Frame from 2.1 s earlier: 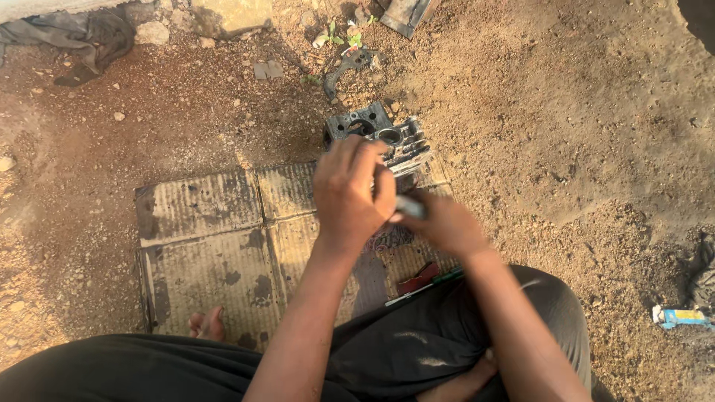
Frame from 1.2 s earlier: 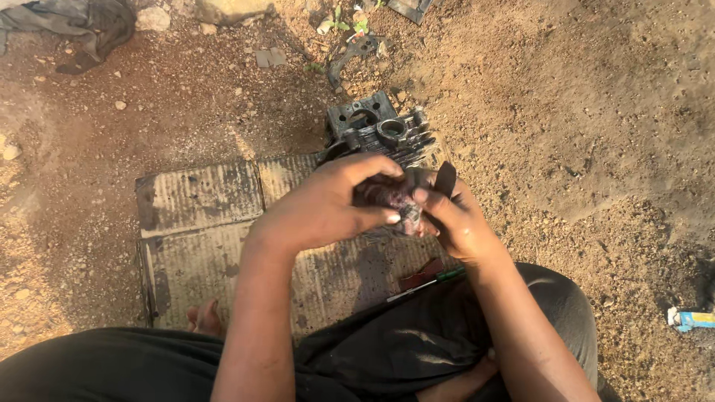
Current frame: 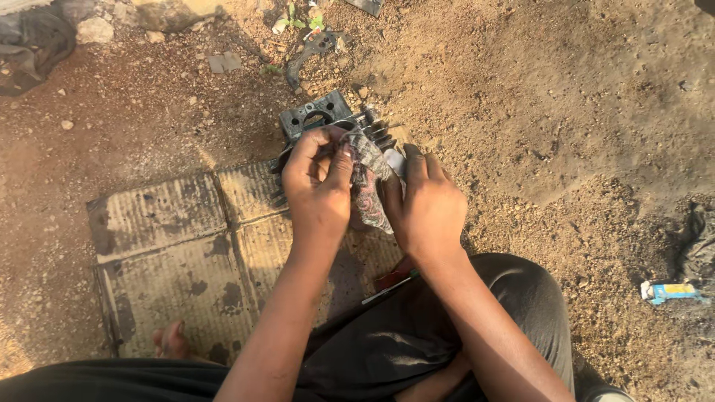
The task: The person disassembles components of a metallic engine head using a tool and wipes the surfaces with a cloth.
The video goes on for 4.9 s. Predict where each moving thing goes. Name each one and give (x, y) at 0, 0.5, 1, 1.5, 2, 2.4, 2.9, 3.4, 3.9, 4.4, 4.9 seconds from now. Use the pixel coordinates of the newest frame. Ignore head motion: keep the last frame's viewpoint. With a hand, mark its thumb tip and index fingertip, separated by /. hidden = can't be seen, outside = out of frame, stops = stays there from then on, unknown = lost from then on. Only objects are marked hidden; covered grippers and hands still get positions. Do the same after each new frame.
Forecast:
patterned pink and grey cloth: (365, 179) (393, 185) (192, 249) (201, 240) stops
flat metal scraper blade: (397, 165) (402, 164) (407, 163) (412, 165) (389, 171) (389, 151) (365, 155) (389, 146) (357, 161) (383, 148) (374, 162)
left hand: (352, 147)/(349, 141) (387, 165)/(380, 171) (191, 216)/(182, 212) (347, 193)/(318, 106) (347, 161)/(312, 94) (343, 158)/(315, 103) (350, 164)/(323, 111) (346, 161)/(318, 108) (346, 158)/(318, 109) (343, 155)/(317, 112) (334, 151)/(315, 110)
right hand: (392, 177)/(408, 153) (421, 178)/(427, 158) (426, 156)/(443, 144) (423, 161)/(436, 168) (384, 179)/(404, 172) (383, 163)/(385, 150) (368, 170)/(372, 154) (384, 160)/(387, 148) (368, 171)/(369, 163) (380, 162)/(380, 156) (374, 166)/(375, 158)

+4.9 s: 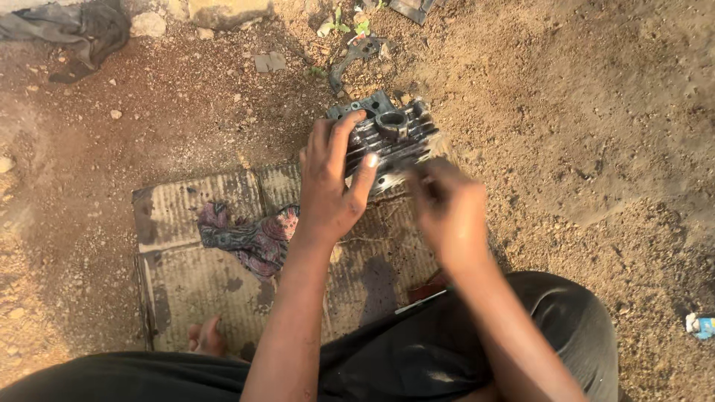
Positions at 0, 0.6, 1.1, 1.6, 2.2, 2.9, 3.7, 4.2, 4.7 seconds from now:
flat metal scraper blade: (412, 170) (411, 168) (403, 165) (427, 154) (425, 152) (406, 166) (431, 153) (388, 171) (395, 175)
right hand: (413, 174)/(414, 166) (411, 172)/(413, 163) (405, 178)/(409, 167) (421, 163)/(423, 159) (418, 161)/(421, 157) (405, 175)/(406, 169) (424, 165)/(426, 158) (394, 179)/(391, 167) (399, 187)/(397, 170)

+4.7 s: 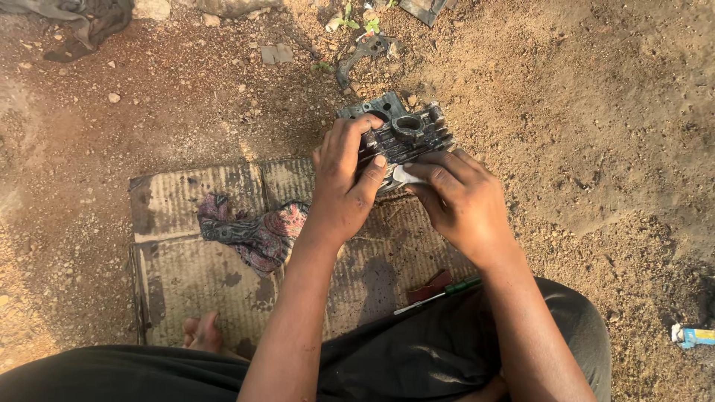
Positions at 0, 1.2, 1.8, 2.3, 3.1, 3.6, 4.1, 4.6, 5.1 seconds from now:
flat metal scraper blade: (407, 175) (392, 168) (390, 160) (388, 168) (393, 164) (397, 162) (397, 170) (395, 187) (402, 164)
left hand: (385, 158)/(377, 124) (370, 133)/(357, 89) (372, 143)/(366, 98) (375, 147)/(370, 104) (380, 142)/(370, 100) (376, 141)/(367, 99) (382, 145)/(372, 105) (384, 148)/(375, 114) (382, 146)/(370, 109)
right hand: (410, 188)/(409, 171) (393, 180)/(402, 170) (394, 171)/(396, 155) (382, 176)/(392, 163) (434, 152)/(412, 181) (401, 163)/(411, 164) (399, 167)/(409, 175) (405, 162)/(408, 171) (408, 161)/(417, 169)

